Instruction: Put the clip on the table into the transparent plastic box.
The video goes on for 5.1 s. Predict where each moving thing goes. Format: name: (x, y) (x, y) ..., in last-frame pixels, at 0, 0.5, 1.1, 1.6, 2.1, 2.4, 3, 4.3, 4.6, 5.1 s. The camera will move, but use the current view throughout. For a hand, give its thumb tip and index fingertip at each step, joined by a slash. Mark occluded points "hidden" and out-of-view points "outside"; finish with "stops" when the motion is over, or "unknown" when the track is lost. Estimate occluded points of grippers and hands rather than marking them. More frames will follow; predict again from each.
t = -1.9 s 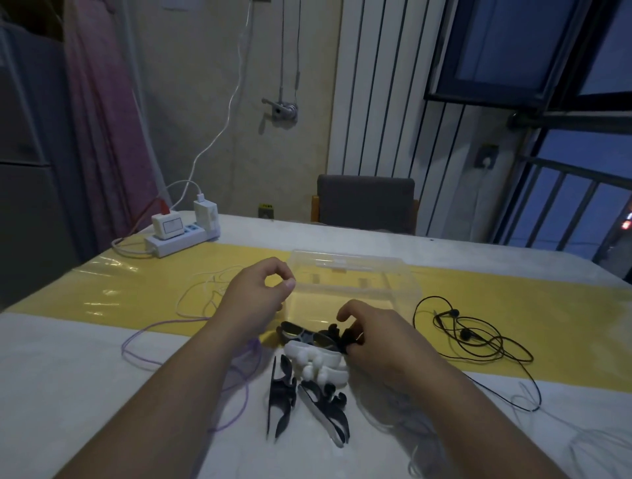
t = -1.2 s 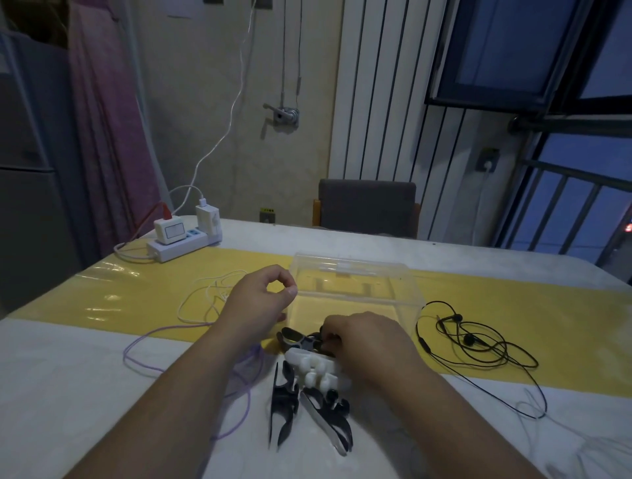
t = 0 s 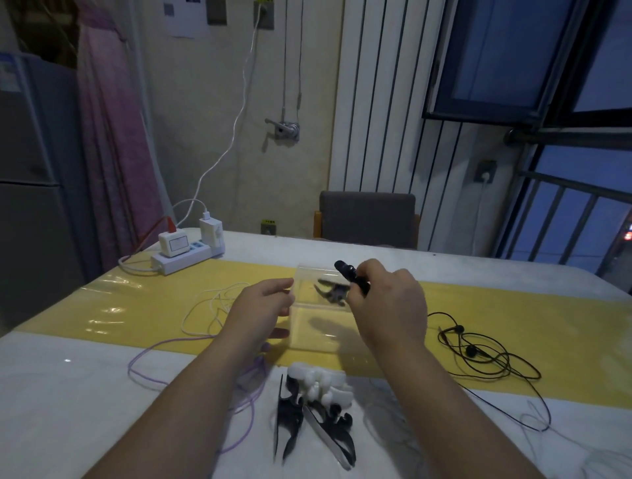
black clips: (346, 281) (317, 336) stops
white clips: (322, 385) (322, 385) (310, 371) (361, 277) (317, 322) stops
large black clips: (310, 423) (310, 423) (310, 423) (310, 423) (310, 423) (310, 423) (305, 411) (299, 402) (309, 372) (344, 266)
right hand: (353, 279)/(357, 272) (337, 317)/(331, 315) (316, 379)/(306, 353) (356, 288)/(359, 266) (340, 307)/(335, 309) (292, 387)/(286, 348) (302, 421)/(277, 363) (310, 412)/(296, 374) (311, 383)/(305, 346) (343, 274)/(353, 252)

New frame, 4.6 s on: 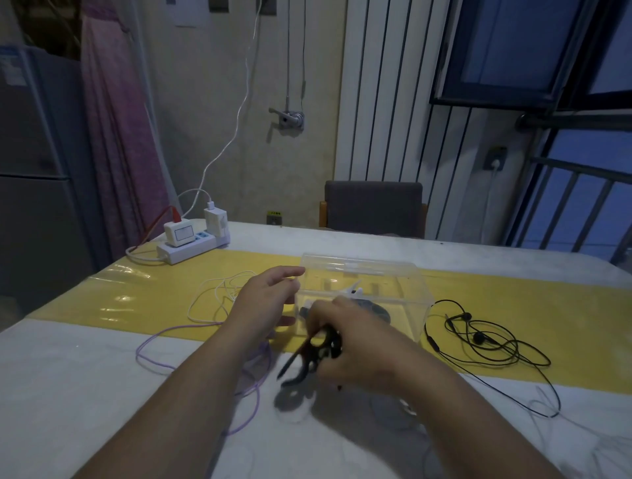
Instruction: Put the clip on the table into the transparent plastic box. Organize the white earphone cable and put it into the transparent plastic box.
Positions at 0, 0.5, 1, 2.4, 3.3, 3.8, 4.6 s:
large black clips: (312, 356) (346, 250) (335, 285) stops
white earphone cable: (399, 411) (399, 411) (399, 411) (377, 345) (374, 325) (364, 368) (398, 384)
left hand: (297, 278)/(310, 269) (297, 278)/(311, 268) (293, 276)/(307, 270) (308, 265)/(314, 275) (289, 254)/(291, 270) (311, 259)/(310, 280) (379, 354)/(371, 349)
right hand: (314, 367)/(308, 331) (346, 260)/(357, 238) (383, 292)/(374, 294) (384, 292)/(393, 302) (436, 243)/(429, 256) (387, 322)/(401, 339) (421, 268)/(422, 287)

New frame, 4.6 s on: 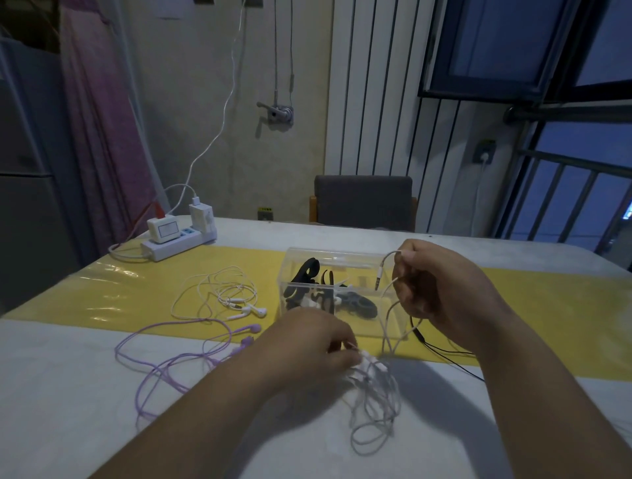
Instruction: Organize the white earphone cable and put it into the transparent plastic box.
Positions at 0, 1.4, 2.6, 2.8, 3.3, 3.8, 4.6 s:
white earphone cable: (375, 375) (330, 338) (347, 316) (355, 306) (346, 282) (362, 325) (363, 328)
left hand: (363, 347)/(356, 342) (313, 272)/(318, 293) (305, 257)/(310, 288) (279, 241)/(293, 260) (248, 232)/(266, 253) (287, 256)/(296, 275) (340, 327)/(335, 338)
right hand: (404, 260)/(403, 278) (323, 326)/(334, 332) (395, 259)/(391, 261) (405, 222)/(397, 270) (425, 249)/(411, 269) (399, 257)/(384, 247) (400, 238)/(395, 248)

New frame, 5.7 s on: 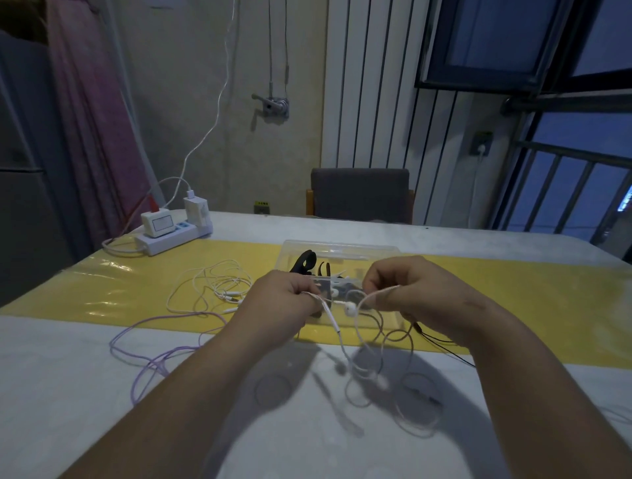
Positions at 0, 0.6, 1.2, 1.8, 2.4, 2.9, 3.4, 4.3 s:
white earphone cable: (357, 331) (347, 332) (338, 332) (372, 300) (390, 312) (351, 298) (347, 318) (338, 289)
left hand: (318, 297)/(327, 308) (330, 287)/(338, 297) (323, 285)/(334, 297) (322, 300)/(330, 297) (360, 315)/(354, 333) (302, 250)/(324, 250) (330, 262)/(337, 270) (303, 248)/(298, 251)
right hand: (362, 302)/(370, 306) (353, 323)/(359, 324) (343, 335)/(350, 340) (411, 244)/(415, 257) (378, 263)/(379, 268) (368, 267)/(370, 283) (338, 272)/(343, 297) (357, 267)/(358, 296)

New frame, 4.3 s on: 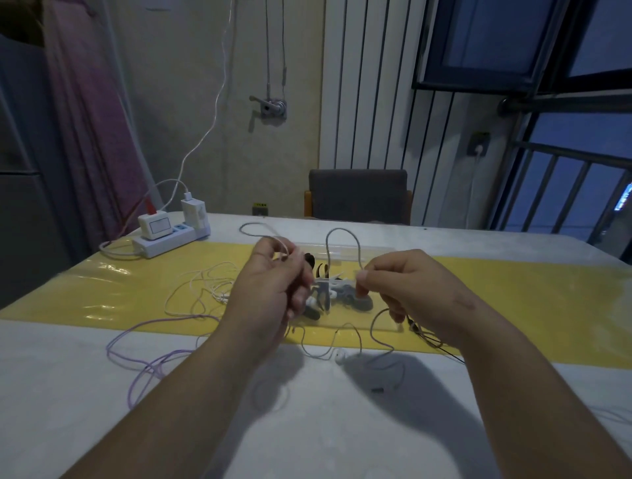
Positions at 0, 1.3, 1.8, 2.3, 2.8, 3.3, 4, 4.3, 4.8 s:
white earphone cable: (336, 291) (321, 302) (299, 296) (300, 301) (319, 279) (326, 272) (326, 291) (347, 292) (358, 288)
left hand: (300, 250)/(295, 254) (288, 253)/(298, 228) (291, 268)/(296, 224) (282, 262)/(285, 227) (233, 276)/(229, 243) (219, 260)/(207, 235) (243, 260)/(258, 250) (255, 271)/(255, 240) (362, 299)/(362, 302)
right hand: (354, 269)/(356, 298) (340, 304)/(346, 291) (317, 316)/(318, 303) (303, 340)/(303, 343) (386, 271)/(390, 286) (392, 256)/(385, 277) (392, 259)/(386, 280) (396, 260)/(392, 280) (362, 266)/(358, 288)

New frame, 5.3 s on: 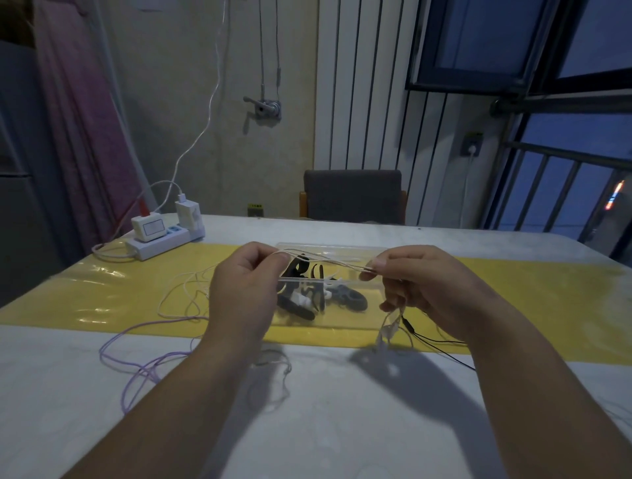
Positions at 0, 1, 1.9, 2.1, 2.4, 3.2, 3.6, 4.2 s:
white earphone cable: (326, 263) (342, 281) (329, 283) (326, 282) (326, 281) (332, 286) (331, 292) (337, 295)
left hand: (283, 251)/(286, 269) (338, 311)/(346, 270) (287, 273)/(285, 287) (276, 268)/(269, 282) (270, 267)/(260, 282) (290, 283)/(294, 281) (300, 287)/(312, 279) (324, 316)/(316, 318)
right hand: (369, 267)/(361, 282) (352, 269)/(356, 295) (364, 287)/(351, 296) (363, 293)/(358, 301) (364, 282)/(365, 300) (370, 297)/(355, 299) (368, 298)/(355, 301) (365, 299)/(355, 305)

